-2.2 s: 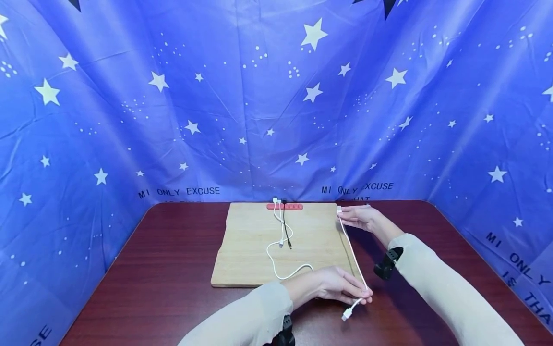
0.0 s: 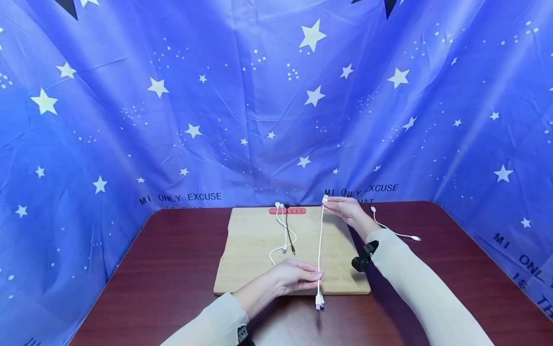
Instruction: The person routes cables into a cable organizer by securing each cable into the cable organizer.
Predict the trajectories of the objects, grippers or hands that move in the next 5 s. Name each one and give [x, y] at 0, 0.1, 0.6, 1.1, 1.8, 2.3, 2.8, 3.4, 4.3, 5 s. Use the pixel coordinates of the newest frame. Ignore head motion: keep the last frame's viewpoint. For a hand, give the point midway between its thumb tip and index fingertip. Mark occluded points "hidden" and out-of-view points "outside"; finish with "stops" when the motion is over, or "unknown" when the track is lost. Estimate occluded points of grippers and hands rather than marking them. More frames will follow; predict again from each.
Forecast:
long white USB cable: [320, 252] [319, 250] [311, 248] [304, 244] [300, 241] [297, 242] stops
left hand: [327, 275] [325, 271] [319, 268] [313, 264] [307, 261] [304, 263] [302, 263] [302, 263] [301, 261] [302, 259]
right hand: [330, 203] [329, 202] [320, 204] [312, 204] [309, 201] [306, 202] [296, 201] [294, 202] [294, 200] [300, 200]

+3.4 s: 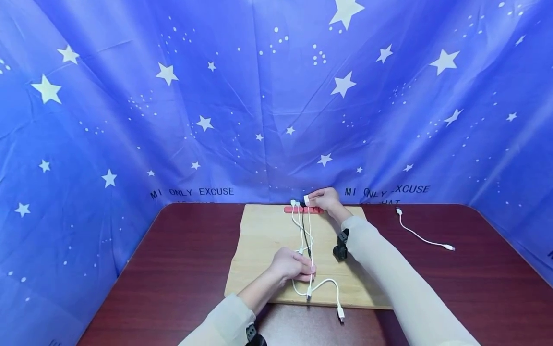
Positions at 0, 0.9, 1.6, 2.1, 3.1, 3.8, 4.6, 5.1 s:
left hand: [320, 272] [319, 270] [321, 268] [322, 265] [346, 258] [363, 263] [370, 265] [370, 261]
right hand: [312, 201] [311, 200] [318, 200] [331, 204] [366, 209] [387, 211] [397, 210] [401, 209]

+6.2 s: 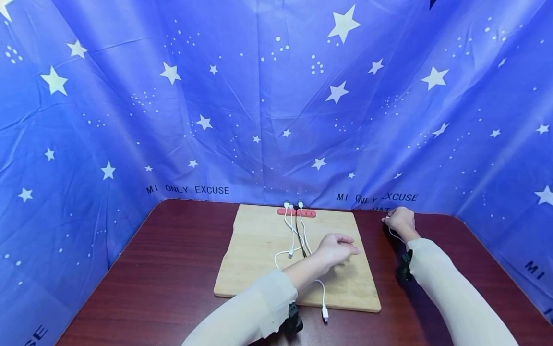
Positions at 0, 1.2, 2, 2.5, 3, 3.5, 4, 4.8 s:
short white USB cable: [398, 237] [392, 238] [387, 242] [380, 247] [374, 247] [364, 243] stops
left hand: [363, 248] [360, 240] [365, 238] [368, 239] [370, 241] [372, 242] [374, 248] [375, 263]
right hand: [391, 223] [380, 222] [376, 223] [370, 227] [364, 224] [354, 217] [357, 209] [359, 208]

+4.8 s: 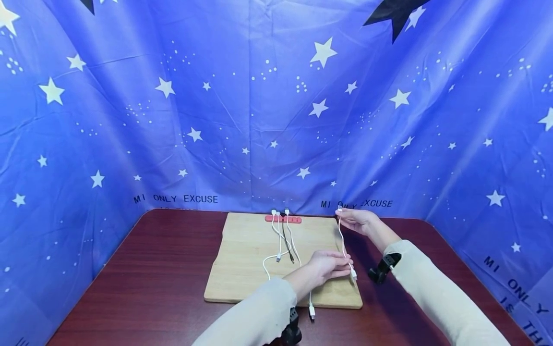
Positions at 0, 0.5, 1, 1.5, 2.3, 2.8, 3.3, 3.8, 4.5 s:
short white USB cable: [343, 243] [336, 246] [327, 243] [319, 240] [308, 239] [305, 241] [301, 242] [296, 237] [294, 234]
left hand: [355, 261] [350, 265] [337, 262] [328, 259] [315, 258] [315, 259] [310, 260] [306, 252] [301, 247]
right hand: [340, 212] [339, 217] [330, 218] [325, 218] [317, 215] [312, 217] [308, 219] [302, 214] [297, 213]

